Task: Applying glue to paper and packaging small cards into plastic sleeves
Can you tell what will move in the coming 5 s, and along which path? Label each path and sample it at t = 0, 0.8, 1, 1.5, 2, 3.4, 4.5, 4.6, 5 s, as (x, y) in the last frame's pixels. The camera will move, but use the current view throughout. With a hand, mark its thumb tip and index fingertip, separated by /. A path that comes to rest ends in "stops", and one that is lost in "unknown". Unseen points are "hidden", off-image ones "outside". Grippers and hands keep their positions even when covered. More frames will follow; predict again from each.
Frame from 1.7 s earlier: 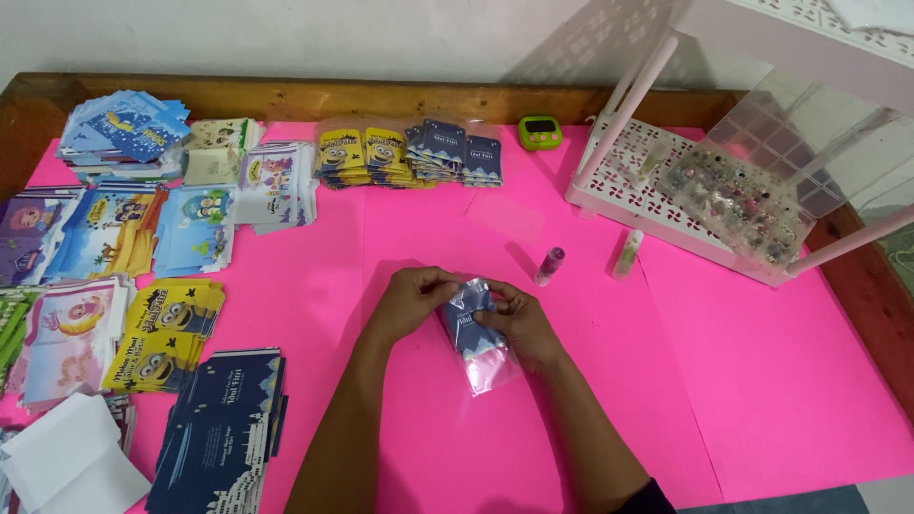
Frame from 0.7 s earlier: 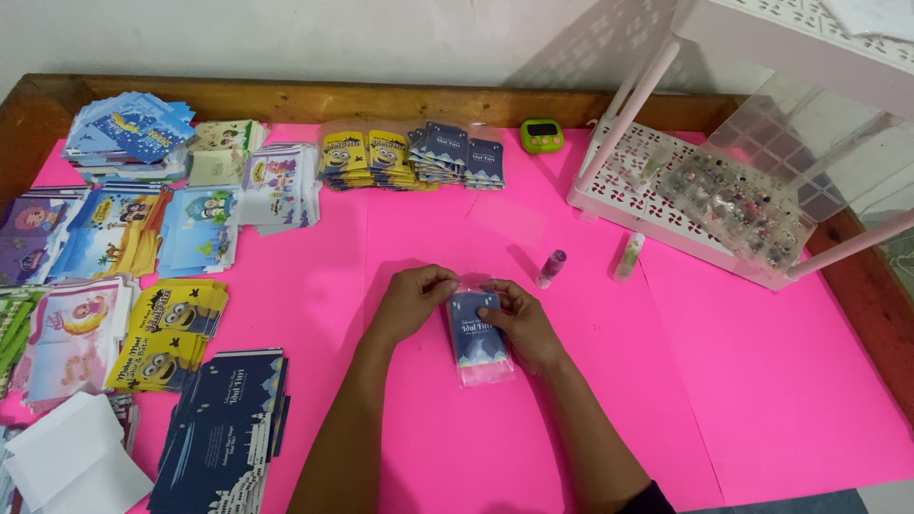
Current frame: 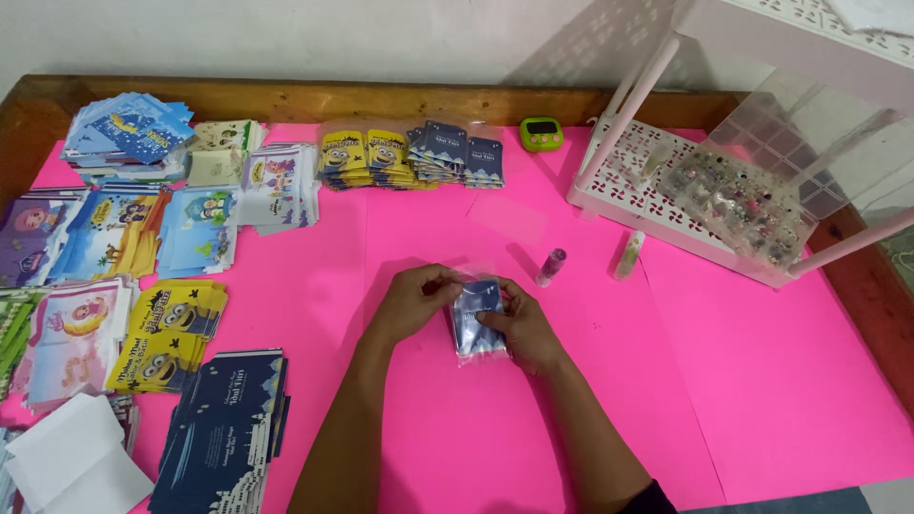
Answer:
navy card envelope: (477, 318) (473, 317) (471, 315) (470, 321) (470, 319) (482, 182) (484, 162) (498, 148) (511, 116)
clear plastic sleeve: (477, 318) (473, 312) (470, 310) (471, 316) (469, 312) (480, 176) (482, 156) (497, 138) (511, 108)
left hand: (460, 291)/(462, 281) (459, 298)/(463, 281) (458, 294)/(460, 277) (459, 300)/(461, 287) (461, 299)/(461, 285) (413, 255)/(405, 234) (417, 256)/(415, 241) stops
right hand: (476, 318)/(482, 279) (472, 315)/(478, 276) (467, 324)/(470, 287) (468, 327)/(466, 292) (468, 324)/(469, 281) (497, 209)/(504, 191) (500, 167)/(512, 163) (509, 158)/(517, 159) (520, 136)/(518, 144)

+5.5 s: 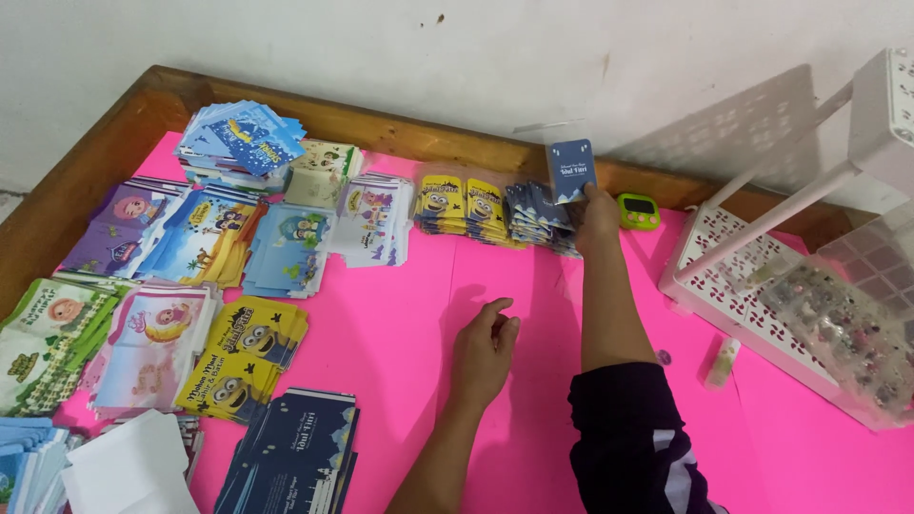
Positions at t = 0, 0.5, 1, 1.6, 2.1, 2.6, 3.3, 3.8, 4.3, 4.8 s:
navy card envelope: (571, 171) (602, 185) (578, 225) stops
clear plastic sleeve: (570, 163) (601, 177) (578, 221) stops
navy card envelope: (301, 458) (301, 458) (301, 458) (301, 458) (301, 458) (301, 458) (301, 458) (285, 479) (299, 444) (490, 340)
left hand: (515, 324)/(514, 307) (513, 325)/(512, 307) (514, 324)/(513, 310) (515, 326)/(514, 310) (514, 324)/(515, 309) (509, 329)/(514, 313) (503, 335)/(515, 323) (535, 377)/(541, 355) (539, 376)/(540, 355) (507, 381)/(504, 359)
right hand: (584, 180)/(584, 185) (614, 200)/(610, 204) (608, 231)/(609, 228) (578, 228)/(604, 229) (608, 218)/(623, 223) (584, 236)/(606, 231) (411, 385)/(407, 359) (336, 420)/(343, 382) (354, 402)/(367, 375) (509, 360)/(534, 343)

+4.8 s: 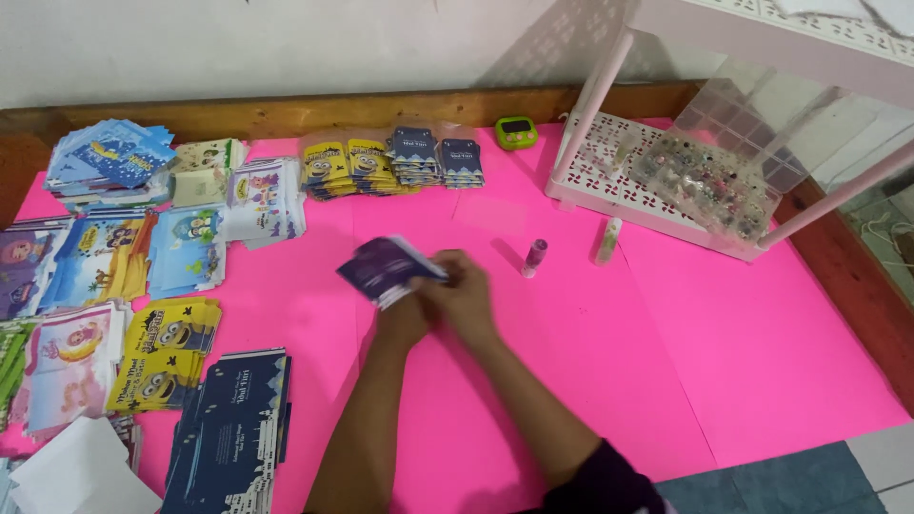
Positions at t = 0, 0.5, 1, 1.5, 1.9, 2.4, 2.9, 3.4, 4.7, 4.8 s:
navy card envelope: (391, 270) (442, 287) (450, 294) (457, 294) stops
purple glue stick: (534, 257) (534, 257) (534, 257) (543, 251) (516, 276) (489, 293) (465, 312) (462, 317) (536, 266) (529, 265)
left hand: (437, 311)/(431, 294) (415, 265)/(395, 235) (422, 269)/(423, 252) (479, 331)/(476, 286) (464, 305)/(466, 265) (451, 309)/(448, 255) (446, 311)/(450, 254) (445, 310)/(451, 256) (453, 309)/(451, 258) (453, 308)/(451, 259)
right hand: (410, 281)/(429, 260) (465, 316)/(471, 305) (547, 259)/(557, 270) (528, 264)/(553, 239) (507, 285)/(512, 259) (482, 312)/(488, 268) (461, 333)/(461, 290) (459, 337)/(446, 308) (525, 282)/(534, 248) (520, 277)/(539, 237)

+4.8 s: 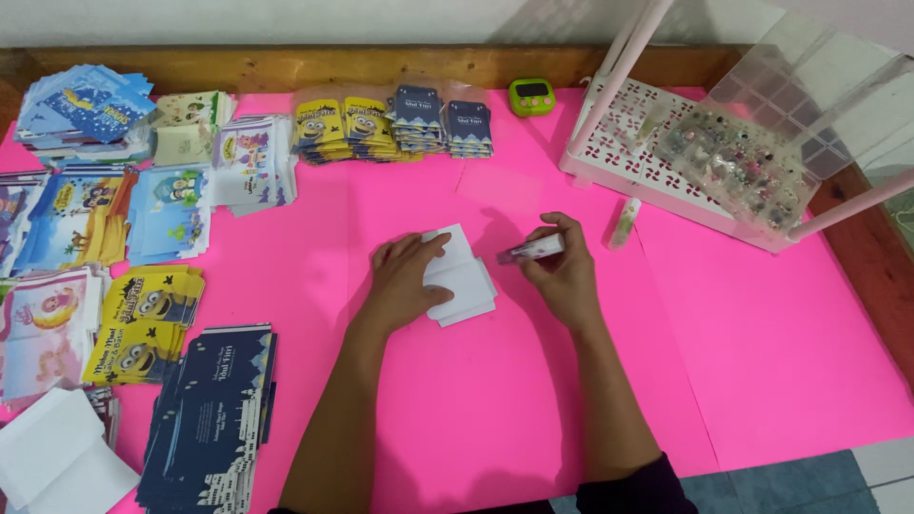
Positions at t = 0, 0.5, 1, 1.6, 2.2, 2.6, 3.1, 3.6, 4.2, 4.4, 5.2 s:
purple glue stick: (531, 251) (504, 259) (496, 260) (498, 275) (524, 279) (541, 246) stops
left hand: (447, 292)/(448, 239) (447, 293)/(448, 239) (447, 292)/(448, 240) (447, 292)/(448, 241) (471, 331)/(457, 254) (455, 325)/(454, 258) (443, 312)/(450, 260) (462, 299)/(452, 254) (465, 299)/(453, 252) (462, 302)/(453, 250) (449, 315)/(451, 256)
right hand: (521, 263)/(544, 221) (494, 271)/(506, 244) (494, 273)/(491, 231) (500, 290)/(484, 250) (530, 296)/(524, 265) (538, 260)/(546, 236) (539, 263)/(556, 237) (542, 271)/(551, 243) (474, 300)/(510, 311) (480, 303)/(507, 312) (495, 296)/(490, 285)

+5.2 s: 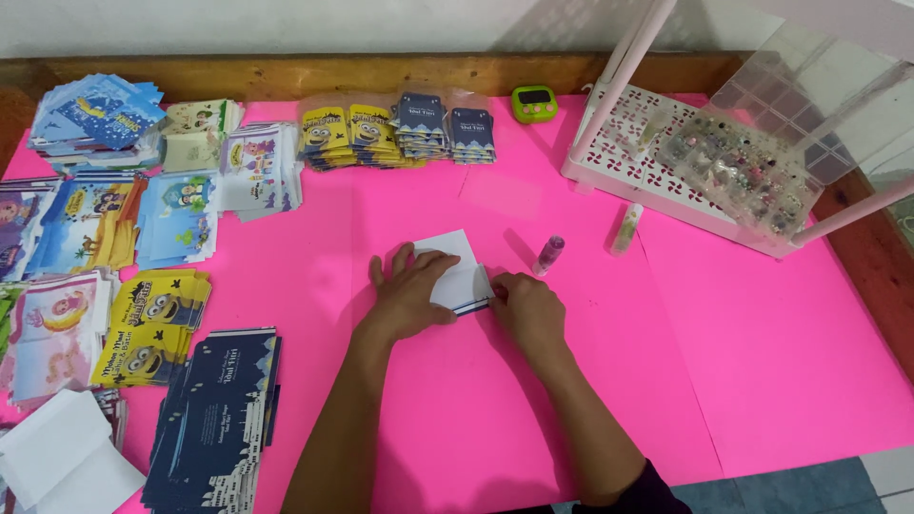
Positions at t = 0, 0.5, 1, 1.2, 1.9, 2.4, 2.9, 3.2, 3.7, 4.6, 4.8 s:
navy card envelope: (454, 274) (453, 273) (453, 274) (453, 273) (452, 275) (450, 274) (464, 291) (464, 289) (458, 293) (462, 258) (457, 253)
left hand: (453, 320)/(455, 261) (453, 320)/(455, 265) (453, 319)/(455, 264) (453, 320)/(455, 265) (454, 301)/(436, 242) (440, 289)/(429, 221) (447, 308)/(466, 261) (455, 320)/(468, 271) (446, 292)/(444, 274) (430, 249)/(416, 213) (438, 263)/(408, 207)
right hand: (498, 301)/(493, 289) (494, 300)/(485, 296) (490, 295)/(486, 291) (488, 296)/(485, 287) (484, 303)/(474, 272) (486, 301)/(475, 272) (491, 304)/(488, 273) (494, 308)/(487, 271) (485, 313)/(481, 285) (499, 268)/(491, 273) (497, 274)/(496, 248)

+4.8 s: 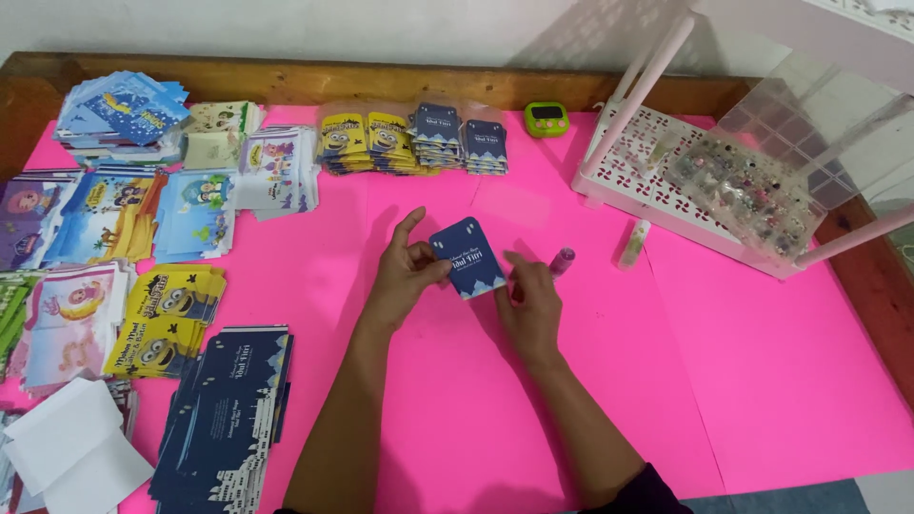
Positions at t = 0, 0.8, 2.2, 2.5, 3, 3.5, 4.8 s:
navy card envelope: (468, 258) (463, 258) (425, 244) (413, 238) (393, 227) (451, 262) (451, 260)
clear plastic sleeve: (513, 204) (513, 204) (468, 275) (453, 304) (456, 287) (468, 289) (466, 313)
left hand: (449, 267)/(422, 211) (448, 282)/(440, 236) (413, 243)/(406, 232) (395, 241)/(390, 212) (392, 248)/(398, 231) (446, 264)/(445, 269) (446, 264)/(445, 264)
right hand: (506, 281)/(507, 255) (471, 283)/(476, 263) (460, 285)/(468, 274) (461, 295)/(472, 288) (470, 290)/(473, 271) (472, 290)/(469, 266) (467, 278)/(466, 263)

